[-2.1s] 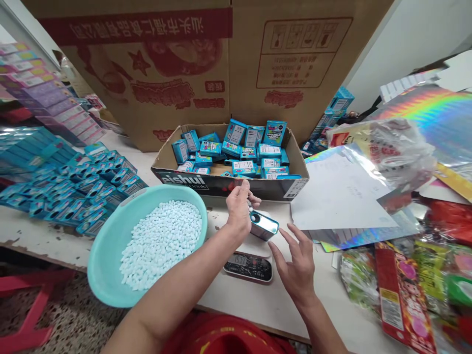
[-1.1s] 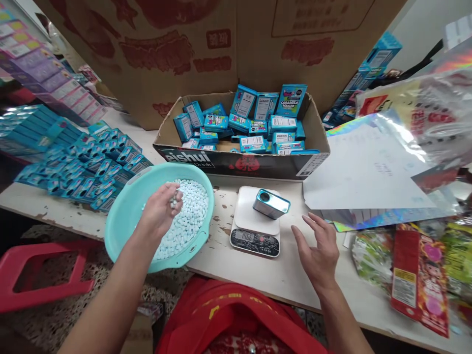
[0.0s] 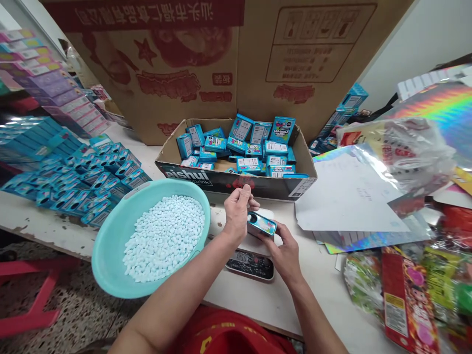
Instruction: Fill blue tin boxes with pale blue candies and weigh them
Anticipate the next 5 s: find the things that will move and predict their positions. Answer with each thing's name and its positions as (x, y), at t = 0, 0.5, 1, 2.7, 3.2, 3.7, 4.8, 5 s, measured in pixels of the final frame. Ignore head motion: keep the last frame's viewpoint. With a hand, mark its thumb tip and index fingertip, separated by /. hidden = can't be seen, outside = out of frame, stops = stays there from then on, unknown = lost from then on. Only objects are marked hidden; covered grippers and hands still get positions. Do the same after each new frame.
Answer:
blue candy tin: (261, 226) (262, 226) (260, 227) hidden (74, 232) stops
blue candy tin: (282, 131) (282, 131) (282, 131) (282, 131) (275, 129) (277, 151) (243, 234) (211, 273)
left hand: (250, 184)/(251, 199) (251, 183)/(254, 197) (196, 191)/(200, 203) unknown
right hand: (262, 233)/(266, 222) (262, 233)/(268, 221) (291, 249)/(296, 240) (275, 154)/(279, 146) (271, 130)/(278, 119) (284, 138)/(278, 143) (263, 206)/(231, 206) (228, 223)/(200, 230)

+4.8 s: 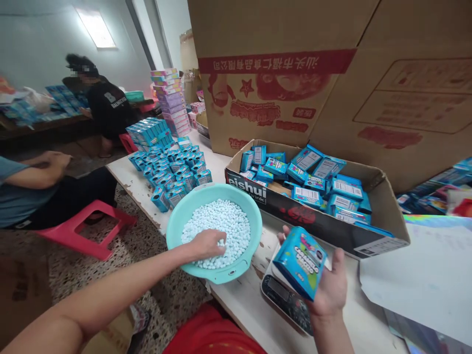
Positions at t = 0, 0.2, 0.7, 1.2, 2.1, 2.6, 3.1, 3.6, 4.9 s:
blue candy tin: (300, 262) (263, 284) (266, 242) (229, 228) (226, 230) (224, 231) (239, 224) (236, 223) (225, 229)
left hand: (223, 248)/(224, 247) (223, 236)/(223, 236) (208, 206)/(216, 210) (206, 193)/(209, 198) (214, 194)/(213, 199) (213, 195)/(218, 209) (226, 237)/(223, 230) (218, 241)/(222, 237) (218, 195)/(214, 200)
right hand: (334, 243)/(294, 228) (290, 244)/(260, 238) (292, 218)/(255, 218) (221, 232)/(229, 220) (215, 237)/(219, 224) (217, 235)/(222, 222) (233, 224)/(241, 212) (230, 226)/(236, 214) (217, 234)/(222, 220)

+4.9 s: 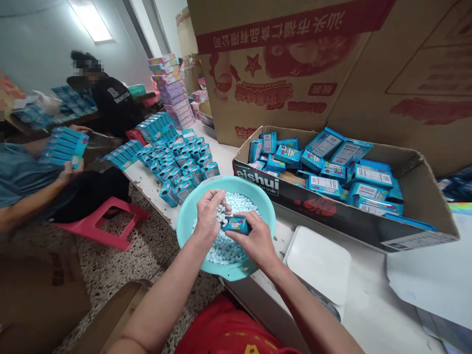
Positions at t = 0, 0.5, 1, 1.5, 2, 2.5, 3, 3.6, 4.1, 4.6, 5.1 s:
blue candy tin: (236, 225) (237, 222) (238, 228) (296, 234) (332, 253) stops
blue candy tin: (378, 207) (378, 207) (378, 207) (378, 207) (378, 207) (375, 204) outside (454, 344) (408, 343) outside outside
left hand: (226, 190)/(223, 195) (227, 190)/(223, 194) (229, 191)/(224, 197) (229, 210)/(226, 208) (241, 248)/(236, 228) (240, 249)/(241, 241) (230, 212)/(227, 212) (236, 219)/(230, 223) (284, 223)/(283, 224) (339, 230)/(341, 235) (342, 237)/(339, 241)
right hand: (227, 231)/(232, 216) (228, 232)/(234, 215) (229, 234)/(235, 218) (298, 237)/(305, 220) (362, 247)/(376, 230) (365, 208)/(371, 197) outside (456, 351)/(451, 339) (419, 351)/(408, 331) outside/(428, 348) outside/(428, 350)

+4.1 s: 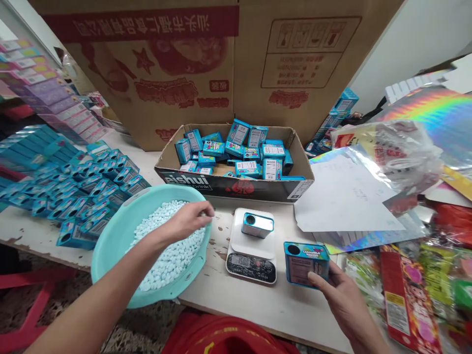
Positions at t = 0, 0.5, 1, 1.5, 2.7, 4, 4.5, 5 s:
blue candy tin: (257, 225) (257, 225) (257, 225) (257, 225) (257, 225) (102, 197) (112, 201) hidden
blue candy tin: (307, 265) (319, 271) (319, 272) (321, 272) (312, 267) hidden hidden (279, 254)
left hand: (211, 219)/(213, 220) (250, 208)/(253, 210) (253, 212)/(253, 216) (195, 225)/(194, 226) (246, 220)/(248, 223) (105, 192)/(96, 183) (116, 199)/(106, 191) (141, 209)/(141, 205)
right hand: (308, 269)/(305, 257) (320, 271)/(317, 261) (320, 273)/(317, 262) (321, 274)/(319, 262) (313, 267)/(311, 259) unknown

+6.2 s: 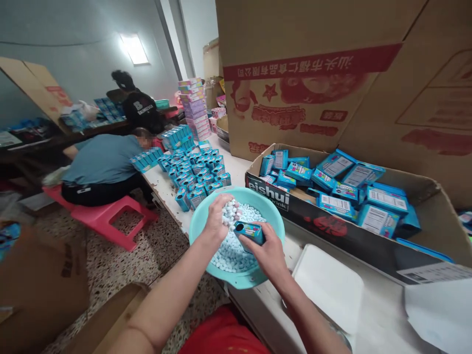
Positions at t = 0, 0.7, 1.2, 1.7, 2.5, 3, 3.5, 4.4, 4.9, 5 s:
left hand: (232, 196)/(231, 200) (239, 198)/(235, 201) (239, 199)/(239, 204) (240, 200)/(239, 205) (236, 249)/(238, 245) (230, 197)/(229, 202) (237, 197)/(235, 203) (246, 199)/(244, 204) stops
right hand: (242, 235)/(248, 226) (238, 235)/(244, 225) (240, 235)/(246, 226) (243, 236)/(250, 225) (250, 230)/(258, 221) (237, 236)/(243, 227) (240, 233)/(246, 224) (245, 233)/(251, 225) stops

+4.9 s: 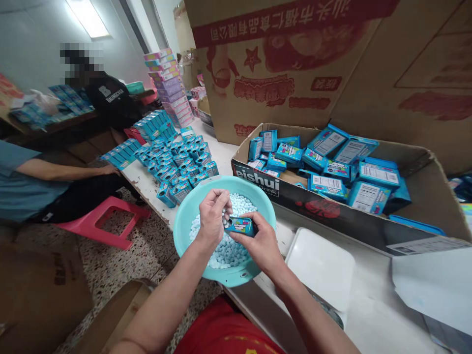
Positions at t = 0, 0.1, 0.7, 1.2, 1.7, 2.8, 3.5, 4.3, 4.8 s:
blue candy tin: (240, 226) (240, 227) (320, 248) (337, 264) stops
blue candy tin: (327, 186) (327, 186) (327, 186) (327, 186) (324, 180) (246, 222) (227, 214) (254, 217) (234, 224)
left hand: (230, 191)/(228, 198) (231, 194)/(229, 200) (239, 241)/(241, 223) (241, 251)/(248, 243) (230, 246)/(234, 242) (213, 213)/(213, 215) (213, 215)/(219, 211) (211, 198)/(212, 201) (222, 190)/(218, 191)
right hand: (233, 232)/(239, 222) (233, 231)/(239, 221) (323, 253)/(334, 240) (381, 228)/(394, 215) (332, 193)/(319, 172) (247, 214)/(245, 208) (228, 214)/(239, 200) (242, 220)/(252, 209) (223, 229)/(232, 218)

